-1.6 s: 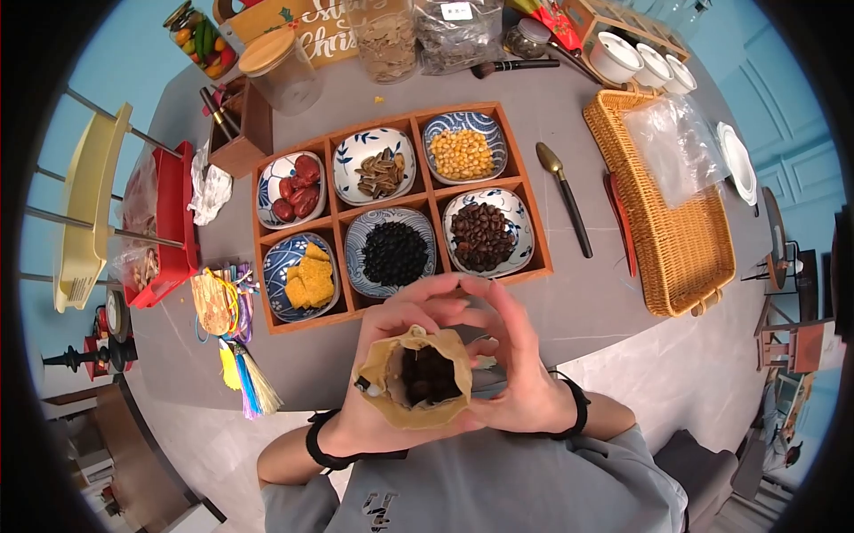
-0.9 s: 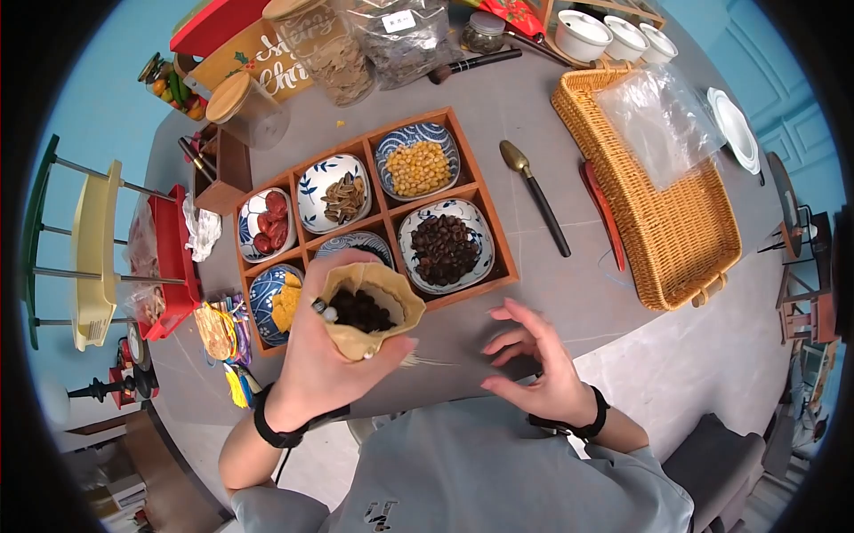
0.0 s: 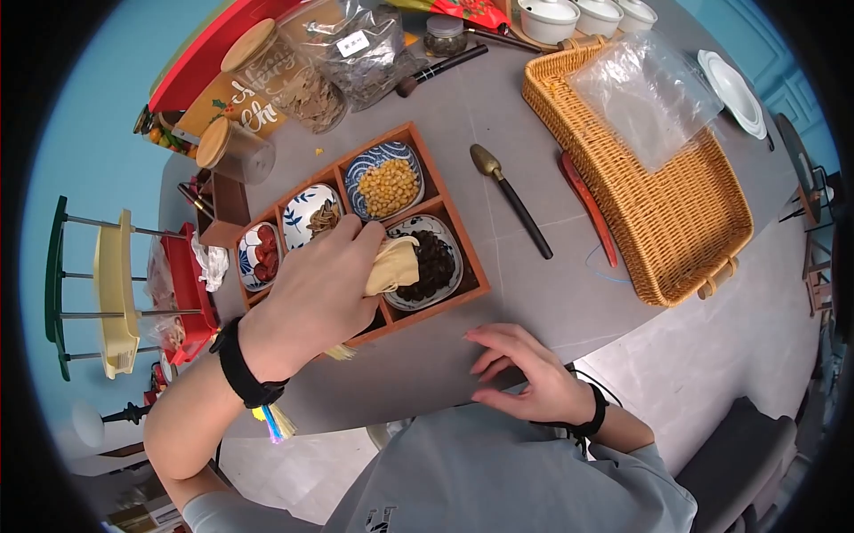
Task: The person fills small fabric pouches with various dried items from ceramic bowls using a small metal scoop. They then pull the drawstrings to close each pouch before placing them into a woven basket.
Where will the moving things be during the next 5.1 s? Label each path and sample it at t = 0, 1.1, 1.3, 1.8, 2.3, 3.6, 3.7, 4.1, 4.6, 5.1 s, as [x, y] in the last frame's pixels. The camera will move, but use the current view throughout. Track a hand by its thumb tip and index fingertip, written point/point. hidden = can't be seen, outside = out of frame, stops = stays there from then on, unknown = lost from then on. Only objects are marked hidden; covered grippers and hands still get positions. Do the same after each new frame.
tan fabric drawstring pouch with tassel: [392, 265] [415, 244] [414, 248] [396, 250] [322, 346] [409, 257] [416, 250] [415, 249] [327, 405] [352, 441]
left hand: [368, 294]/[375, 247] [360, 260]/[357, 247] [358, 262]/[359, 249] [361, 281]/[356, 229] [322, 376]/[314, 299] [346, 274]/[366, 231] [355, 262]/[369, 229] [363, 266]/[365, 238] [339, 398]/[310, 341] [370, 461]/[314, 390]
right hand: [477, 396]/[469, 333] [478, 396]/[470, 335] [477, 397]/[469, 336] [478, 398]/[470, 333] [478, 399]/[467, 338] [469, 394]/[463, 325] [470, 393]/[465, 325] [469, 394]/[463, 326] [472, 398]/[460, 330] [406, 491]/[392, 477]

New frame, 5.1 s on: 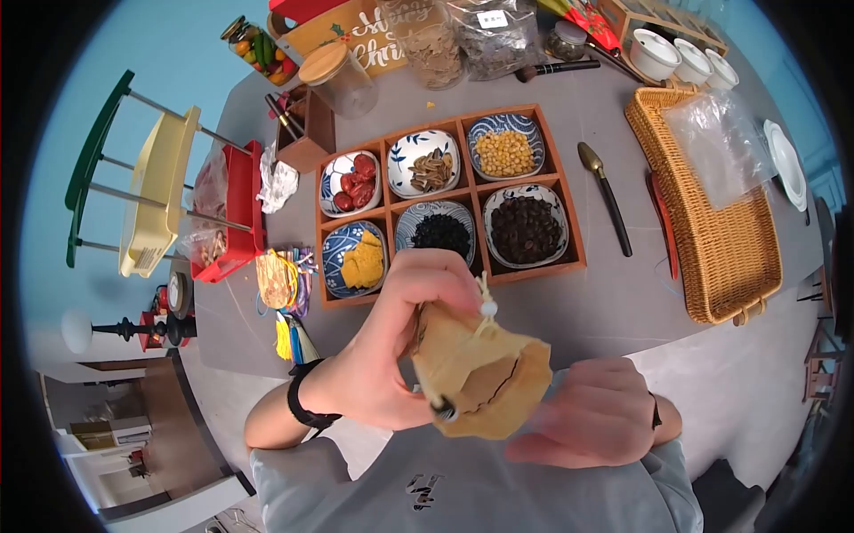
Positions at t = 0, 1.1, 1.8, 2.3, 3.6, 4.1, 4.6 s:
tan fabric drawstring pouch with tassel: [478, 373] [317, 386] [295, 377] [255, 292] [280, 281] [280, 278] [271, 280]
left hand: [472, 404]/[469, 303] [332, 416]/[295, 370] [275, 377]/[273, 369] [243, 272]/[256, 268] [307, 282]/[296, 236] [292, 285]/[278, 236] [260, 284]/[259, 247]
right hand: [506, 440]/[524, 413] [332, 405]/[333, 393] [310, 403]/[308, 385] [311, 397]/[306, 393] [416, 374]/[408, 367] [427, 384]/[417, 377] [505, 359]/[496, 354]

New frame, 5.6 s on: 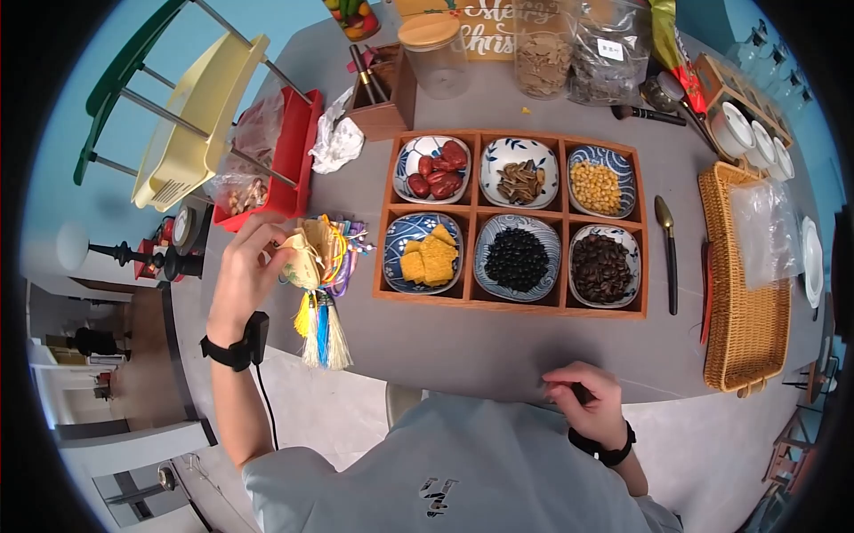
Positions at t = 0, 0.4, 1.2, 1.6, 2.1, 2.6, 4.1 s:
tan fabric drawstring pouch with tassel: [306, 253] [315, 321] [599, 429] [655, 408] [610, 415] [598, 411] [550, 309]
metal scoop with black handle: [670, 251] [670, 251] [670, 251] [670, 251] [670, 251] [670, 251] [682, 280]
left hand: [285, 253]/[278, 241] [308, 348]/[298, 336] [526, 468]/[546, 473] [588, 461]/[620, 408] [567, 477]/[670, 329] [571, 440]/[654, 343] [548, 356]/[568, 258]
right hand: [553, 387]/[547, 378] [555, 414]/[549, 400] [600, 458]/[615, 443] [624, 447]/[645, 429] [612, 445]/[610, 418] [612, 442]/[579, 408] [703, 324]/[709, 301]

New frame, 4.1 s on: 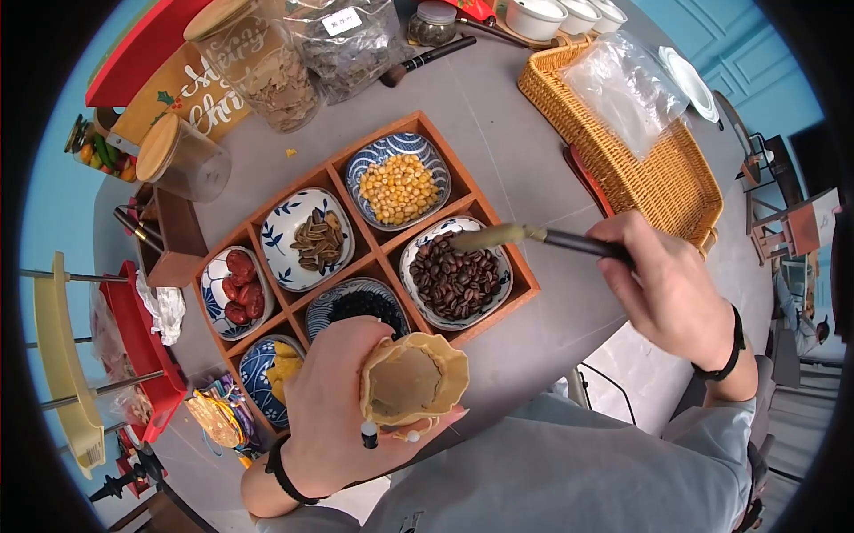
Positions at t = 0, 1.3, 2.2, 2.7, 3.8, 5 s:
metal scoop with black handle: [554, 237] [502, 252] [530, 232] [558, 248] [514, 234] [512, 250]
left hand: [449, 419]/[387, 330] [452, 416]/[392, 325] [438, 418]/[378, 321] [434, 414]/[382, 317] [452, 437]/[391, 331] [454, 429]/[377, 328]
right hand: [612, 265]/[605, 240] [543, 250]/[537, 235] [572, 232]/[566, 216] [613, 242]/[611, 224] [582, 273]/[574, 251] [558, 248]/[557, 239]

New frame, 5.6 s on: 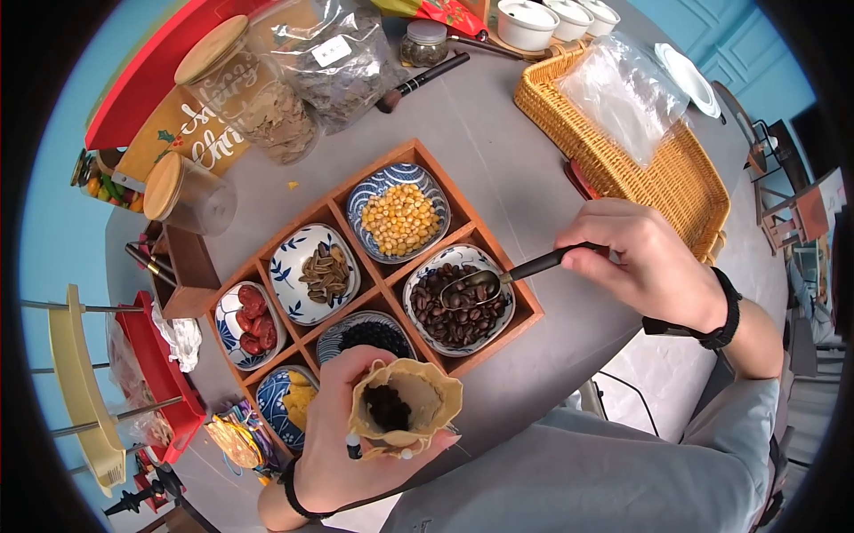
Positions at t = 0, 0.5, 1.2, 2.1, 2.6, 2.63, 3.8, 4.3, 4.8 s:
metal scoop with black handle: [528, 268] [506, 349] [518, 266] [507, 296] [515, 296] [516, 296] [539, 272] [534, 289] [524, 295]
right hand: [575, 261]/[574, 249] [579, 338]/[588, 299] [597, 312]/[572, 274] [558, 307]/[558, 296] [561, 310]/[562, 300] [563, 308]/[563, 299] [614, 304]/[610, 279] [563, 259]/[591, 255] [583, 293]/[595, 285]

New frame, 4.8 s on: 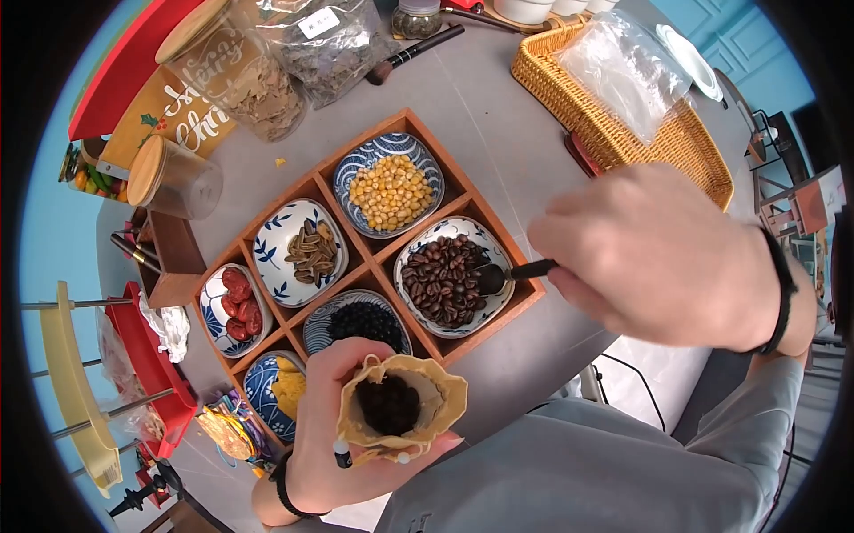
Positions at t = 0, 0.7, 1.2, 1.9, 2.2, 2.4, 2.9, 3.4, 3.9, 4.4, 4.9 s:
metal scoop with black handle: [526, 270] [502, 283] [516, 276] [515, 369] [503, 417] [540, 275] [507, 244] [512, 275] [505, 276] [517, 275] [514, 367]
left hand: [456, 445]/[372, 346] [454, 443]/[373, 348] [450, 437]/[375, 350] [453, 433]/[386, 342] stops
right hand: [590, 269]/[604, 261] [565, 298]/[570, 285] [564, 293]/[571, 279] [607, 374]/[615, 350] [607, 408]/[604, 430] [630, 315]/[642, 272] [570, 259]/[562, 248] [564, 285]/[565, 270] [547, 286]/[557, 271] [568, 287]/[573, 271] [605, 378]/[619, 344]

